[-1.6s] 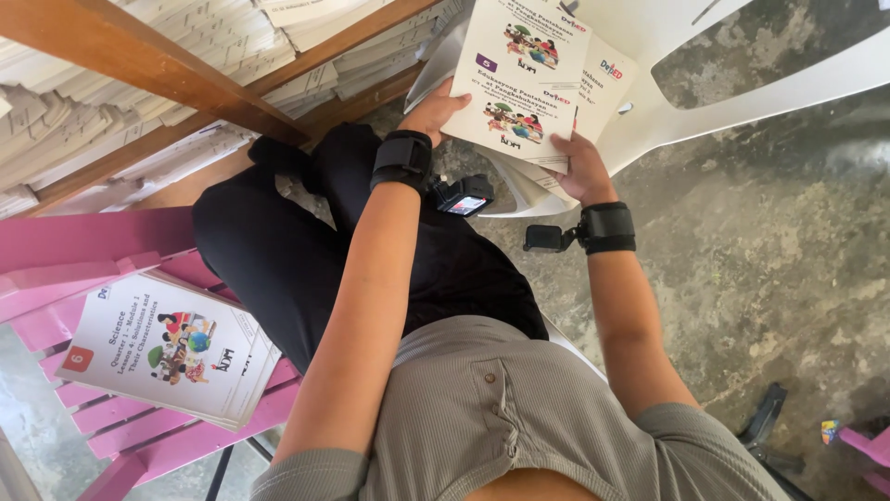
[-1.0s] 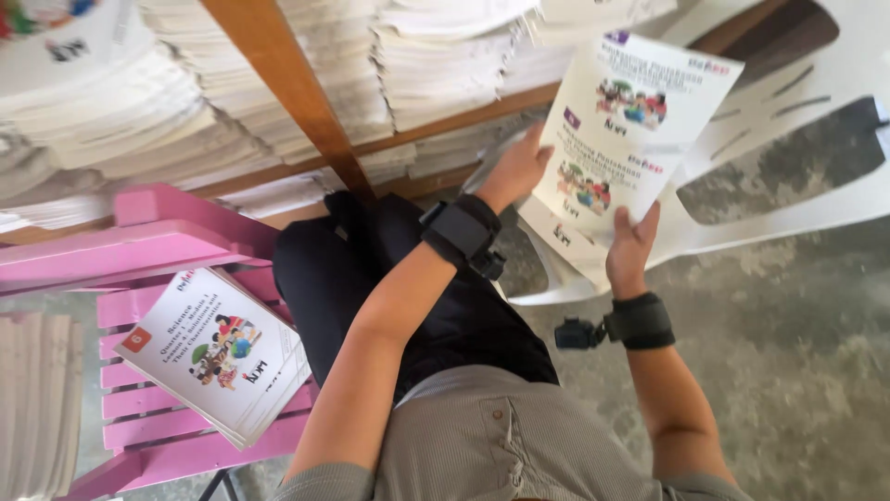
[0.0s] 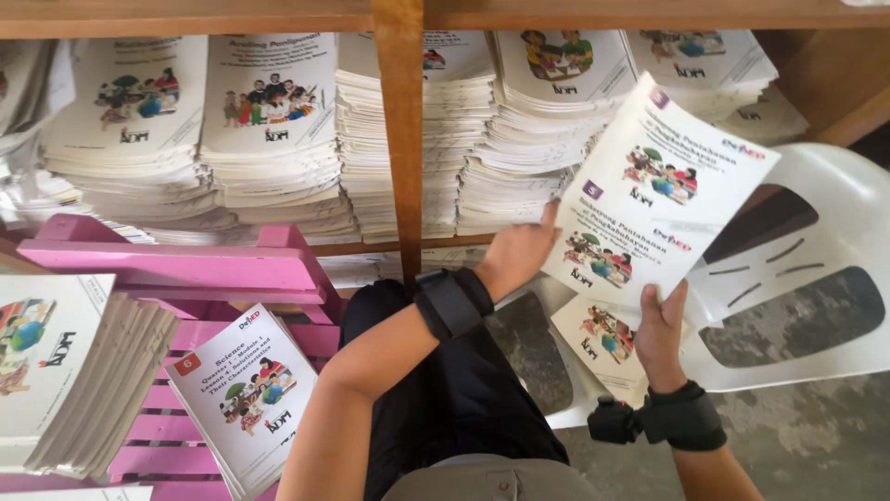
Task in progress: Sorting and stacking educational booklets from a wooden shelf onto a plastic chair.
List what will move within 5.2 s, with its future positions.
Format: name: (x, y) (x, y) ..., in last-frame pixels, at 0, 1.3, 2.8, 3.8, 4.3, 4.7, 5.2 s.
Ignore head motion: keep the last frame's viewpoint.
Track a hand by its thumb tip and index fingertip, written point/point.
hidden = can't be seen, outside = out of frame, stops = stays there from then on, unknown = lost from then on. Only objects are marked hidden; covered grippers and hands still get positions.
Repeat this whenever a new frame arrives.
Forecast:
pair of white grade 5 booklets: (647, 202) (577, 85) (423, 49) hidden hidden hidden hidden
white grade 5 Agrikultura Module 2 booklet: (606, 338) (606, 338) (606, 338) (606, 338) (606, 338) (661, 320) (647, 323)
left hand: (555, 233)/(554, 197) (339, 81)/(328, 61) (336, 64)/(334, 42) (548, 161)/(560, 139) unknown
right hand: (656, 282)/(663, 268) (633, 128)/(629, 121) (455, 78)/(455, 57) (586, 215)/(585, 184) (655, 356)/(654, 346) (617, 375)/(643, 387) (620, 382)/(644, 386)

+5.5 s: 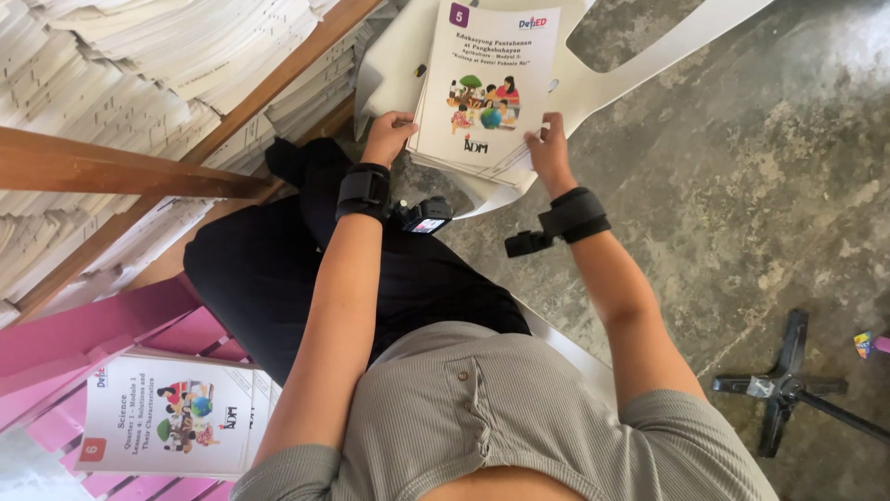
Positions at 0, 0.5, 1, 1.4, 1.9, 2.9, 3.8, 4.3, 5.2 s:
white grade 5 Agrikultura Module 2 booklet: (484, 86) (476, 27) outside outside outside outside outside outside outside
left hand: (419, 125)/(412, 116) (411, 78)/(402, 64) (364, 67)/(346, 41) (335, 65)/(306, 21) (34, 95)/outside outside unknown
right hand: (527, 133)/(541, 117) (539, 81)/(545, 58) (500, 93)/(511, 60) (490, 89)/(503, 57) outside outside outside outside outside

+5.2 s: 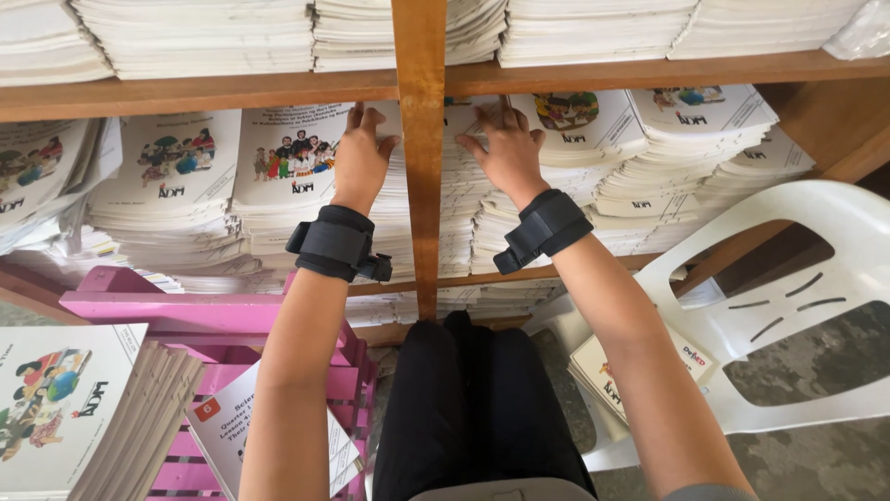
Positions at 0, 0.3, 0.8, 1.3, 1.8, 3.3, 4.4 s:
white grade 5 Agrikultura Module 1 booklet: (609, 376) (609, 376) (609, 376) (609, 376) (701, 356) (722, 333) (731, 222)
left hand: (399, 145)/(380, 121) (396, 151)/(376, 113) (571, 252)/(590, 242) (683, 308)/(702, 295) (617, 345)/(601, 331) (626, 343)/(620, 338) (579, 229)/(583, 192)
right hand: (457, 137)/(475, 111) (498, 156)/(515, 102) (608, 321)/(600, 296) (650, 412)/(654, 392) (667, 414)/(679, 415) (675, 401)/(682, 395) (638, 286)/(657, 256)

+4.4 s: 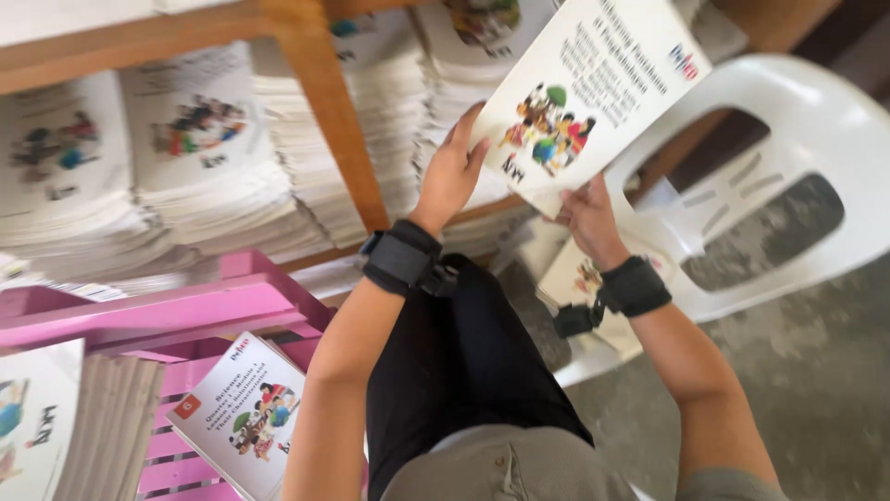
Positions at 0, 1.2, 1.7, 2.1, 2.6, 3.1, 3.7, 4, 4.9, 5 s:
white grade 5 Agrikultura Module 1 booklet: (577, 100) (410, 68) (367, 25) (350, 33) (322, 37) (313, 40) (313, 41) (312, 36) (311, 42) hidden
left hand: (485, 147)/(481, 106) (211, 78)/(216, 71) (221, 76)/(217, 70) (222, 79)/(213, 60) (225, 81)/(215, 59) (231, 72)/(217, 61) (246, 81)/(216, 56) (247, 80)/(217, 56) (237, 59)/(196, 36) (234, 57)/(185, 39)
right hand: (565, 196)/(580, 162) (481, 112)/(471, 94) (424, 21)/(419, 4) (402, 19)/(400, 3) (361, 21)/(369, 30) (330, 58)/(346, 52) (323, 66)/(326, 36) (321, 65)/(323, 37) (342, 69)/(325, 20) (360, 86)/(347, 42)

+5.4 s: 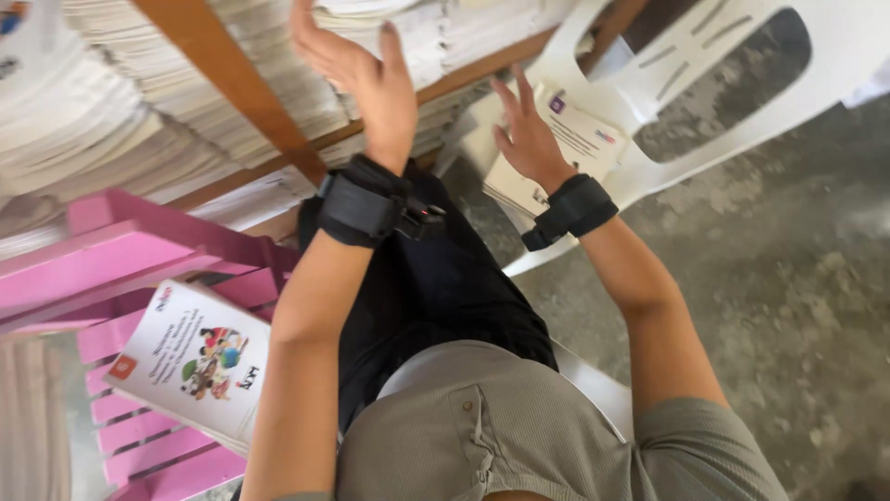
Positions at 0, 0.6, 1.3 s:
white grade 5 ICT and Entrepreneurship booklet: (563, 153) (563, 153) (589, 177)
left hand: (389, 35)/outside (519, 139)/(497, 116) (531, 179)/(530, 174)
right hand: (500, 133)/(494, 85) (606, 225)/(611, 215) (593, 234)/(628, 218)

